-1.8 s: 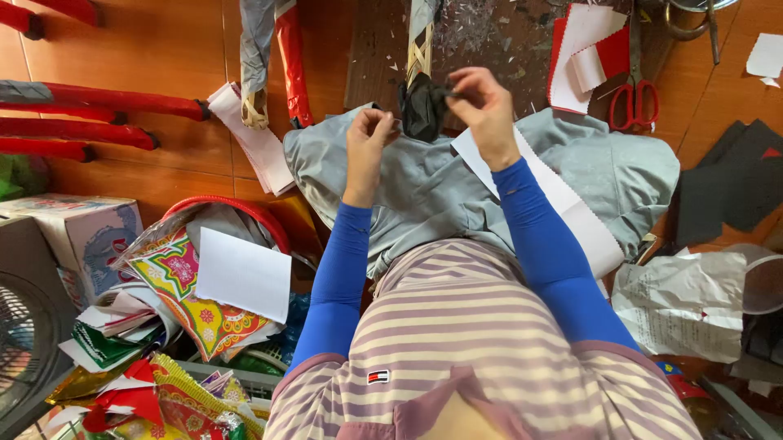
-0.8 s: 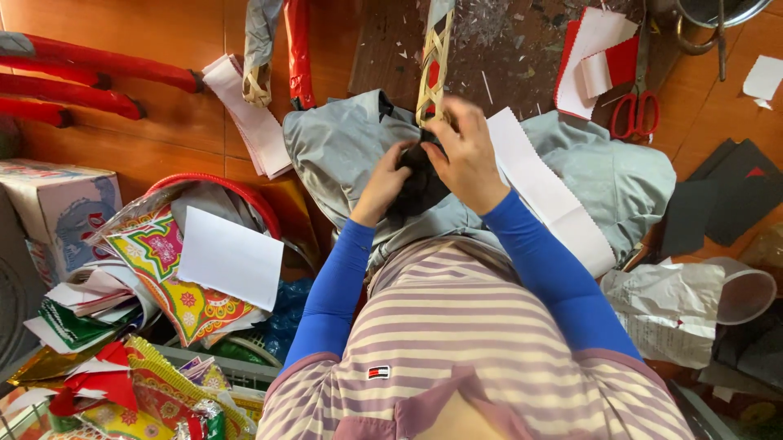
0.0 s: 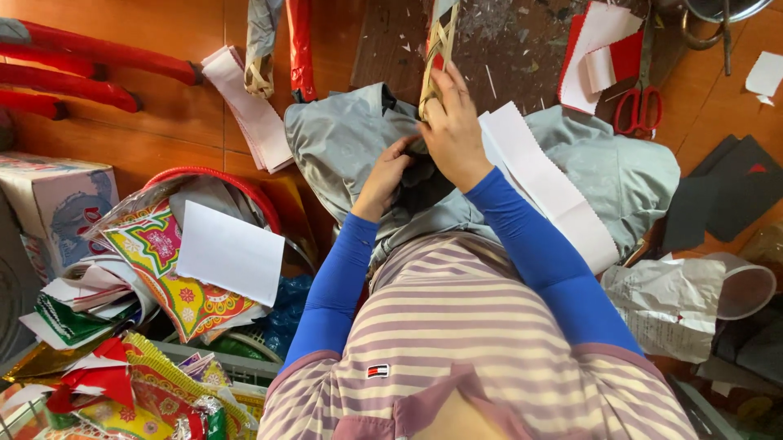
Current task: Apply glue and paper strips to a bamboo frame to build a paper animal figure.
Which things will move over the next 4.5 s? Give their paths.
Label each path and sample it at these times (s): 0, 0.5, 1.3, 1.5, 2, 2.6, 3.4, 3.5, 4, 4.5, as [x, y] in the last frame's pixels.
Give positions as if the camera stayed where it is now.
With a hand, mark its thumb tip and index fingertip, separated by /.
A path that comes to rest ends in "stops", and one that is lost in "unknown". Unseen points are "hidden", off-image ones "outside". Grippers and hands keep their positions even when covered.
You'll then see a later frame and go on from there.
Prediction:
bamboo and paper horse figure: [442, 37] [455, 52] [486, 43] stops
crumpled black paper piece: [425, 183] [446, 202] [477, 144] [474, 150] [475, 185] [475, 199] [422, 129] [417, 99] [416, 125] [414, 116]
left hand: [411, 163]/[424, 136] [433, 157]/[444, 154] [426, 145]/[426, 154] [425, 151]/[427, 160] [434, 171]/[441, 164] [456, 183]/[456, 182] [363, 115]/[380, 112] [370, 131]/[395, 123] [404, 118]/[430, 115] [399, 114]/[425, 111]
right hand: [423, 126]/[426, 100] [439, 145]/[436, 107] [511, 156]/[514, 150] [516, 158]/[520, 154] [513, 161]/[504, 151] [507, 172]/[492, 170] [467, 137]/[459, 137] [465, 130]/[453, 131] [455, 140]/[458, 124] [454, 185]/[454, 139]

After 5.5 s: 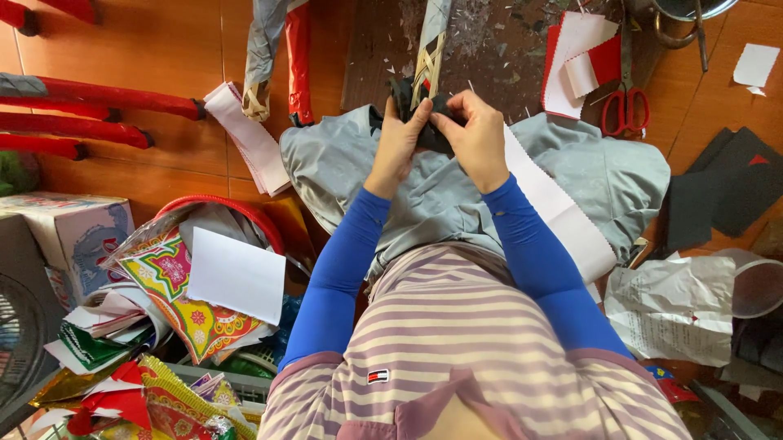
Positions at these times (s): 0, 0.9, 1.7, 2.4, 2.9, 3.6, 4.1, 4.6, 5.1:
bamboo and paper horse figure: [433, 37] [442, 30] [439, 34] [447, 32] [460, 27] outside outside outside outside
crumpled black paper piece: [428, 122] [442, 130] [438, 121] [426, 116] [417, 108] [418, 125] [416, 126] [418, 120] [423, 105]
red paper strip with white back: [557, 208] [557, 208] [557, 208] [557, 208] [557, 208] [499, 158] outside [632, 30] [529, 152]
left hand: [425, 101]/[416, 89] [449, 107]/[427, 67] [430, 90]/[419, 63] [438, 112]/[420, 59] [434, 106]/[431, 89] [435, 108]/[432, 107] [432, 103]/[428, 100] [438, 102]/[435, 89] [428, 74]/[438, 72]
right hand: [435, 114]/[450, 111] [447, 165]/[451, 143] [434, 117]/[440, 122] [435, 113]/[440, 103] [423, 130]/[439, 74] [501, 145]/[515, 112] outside outside [448, 108]/[429, 88]

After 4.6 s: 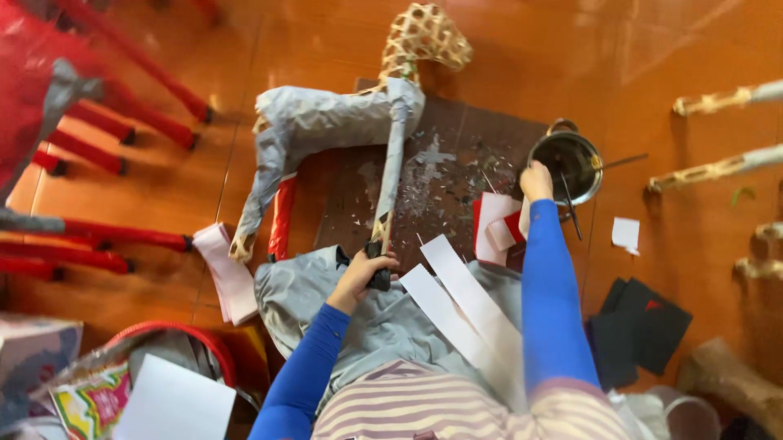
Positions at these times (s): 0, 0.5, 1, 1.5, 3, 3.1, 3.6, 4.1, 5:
bamboo and paper horse figure: [361, 119] [347, 133] [347, 139] [395, 179] [399, 200] [400, 197] [404, 201] [405, 196] [399, 170]
crumpled black paper piece: [378, 271] [365, 276] hidden hidden [398, 285] stops
red paper strip with white back: [526, 214] [455, 293] [421, 276] [425, 264] [456, 260] [457, 253] [462, 242] [471, 249] [412, 224]
left hand: [393, 259]/[390, 250] [385, 240]/[392, 238] [339, 246]/[370, 239] [369, 256]/[375, 254] [411, 273]/[397, 251] [412, 276]/[399, 252] [380, 257]/[407, 268] [384, 267]/[363, 242] [405, 252]/[392, 232]
right hand: [529, 167]/[527, 161] [398, 263]/[383, 249] [379, 284]/[360, 273] [418, 283]/[414, 299] [434, 282]/[431, 295] [432, 277]/[421, 284] [391, 256]/[414, 242] [388, 256]/[386, 253] [412, 246]/[409, 251]

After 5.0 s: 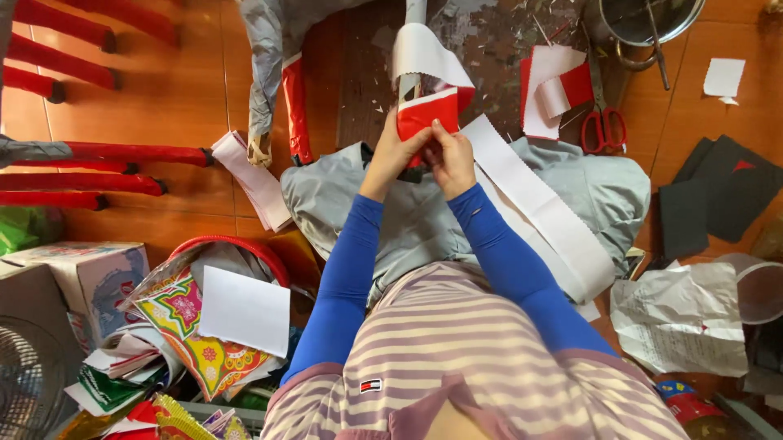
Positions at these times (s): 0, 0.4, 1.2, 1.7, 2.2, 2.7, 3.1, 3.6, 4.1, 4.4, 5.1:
bamboo and paper horse figure: [415, 15] [416, 31] [417, 31] [410, 9] [414, 0] outside outside outside outside outside outside
red paper strip with white back: [434, 92] [454, 100] [342, 29] [451, 101] [468, 80] [378, 69] [450, 37] [457, 60] [391, 72] outside [439, 39]
left hand: [428, 129]/[412, 105] [423, 131]/[406, 106] [378, 29]/outside [408, 102]/[389, 82] [413, 109]/[402, 91] [393, 83]/[341, 39] [449, 62]/outside [427, 94]/[411, 75] [436, 118]/[393, 53] [415, 11]/outside [428, 67]/[411, 38]
right hand: [437, 120]/[434, 127] [440, 125]/[429, 134] [397, 115]/[418, 81] [430, 100]/[427, 101] [398, 80]/[402, 81] [410, 76]/[392, 84] [430, 80]/[420, 86] [446, 90]/[438, 99] [415, 55]/[404, 51] [417, 59]/[430, 36] [428, 46]/[424, 31]

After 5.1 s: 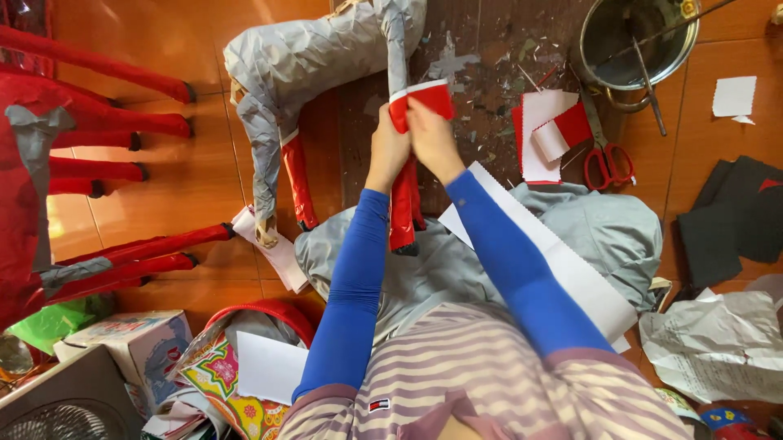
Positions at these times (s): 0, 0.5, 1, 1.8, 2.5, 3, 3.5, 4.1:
bamboo and paper horse figure: [355, 49] [344, 55] [346, 65] [339, 72] [327, 78] [322, 62] [326, 63] [310, 84]
red paper strip with white back: [420, 104] [394, 100] [406, 142] [395, 118] [391, 115] [401, 102] [403, 98] [389, 133]
thin glue applicator stick: [648, 86] [648, 86] [635, 79] [568, 87] [445, 95] [619, 131] stops
left hand: [414, 128]/[395, 105] [383, 89]/[335, 59] [402, 89]/[402, 71] [378, 91]/[386, 73] [388, 124]/[379, 76] [384, 69]/[414, 64] [396, 94]/[381, 80] [407, 149]/[352, 116]
right hand: [409, 113]/[405, 100] [408, 76]/[390, 71] [632, 123]/[633, 92] [564, 129]/[550, 135] [478, 133]/[471, 117] [482, 119]/[465, 118] [413, 104]/[411, 101] [384, 91]/[380, 90]

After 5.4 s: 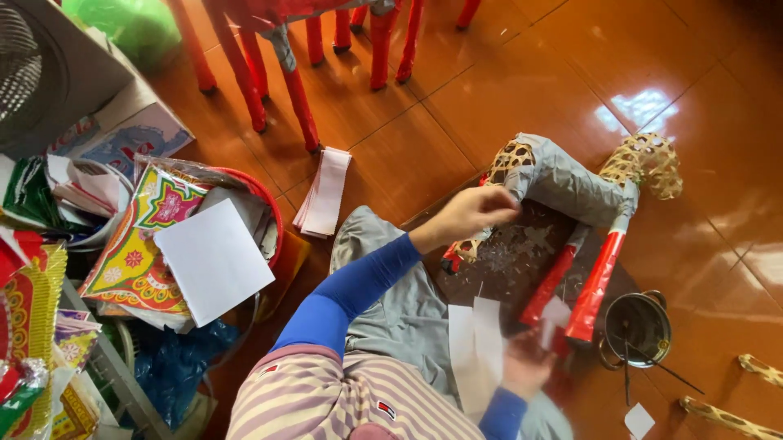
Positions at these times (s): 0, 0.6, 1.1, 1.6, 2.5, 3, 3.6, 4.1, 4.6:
bamboo and paper horse figure: [569, 186] [560, 177] [560, 177] [560, 177] [536, 200] [508, 212] stops
black paper rectangle: outside outside outside outside outside outside [495, 358] [465, 318] [477, 306]
left hand: [511, 220]/[515, 214] outside outside [558, 254]/[562, 253] [462, 253]/[468, 258] [433, 286]/[435, 284] [457, 308]/[460, 316] [459, 303]/[462, 306] [458, 337]/[474, 309]
right hand: [565, 355]/[547, 324] [542, 337]/[526, 317] [540, 333]/[530, 321] [528, 330]/[524, 325] [572, 401]/[566, 401] outside [517, 377]/[518, 367] [477, 329]/[470, 330] [479, 312]/[474, 302]

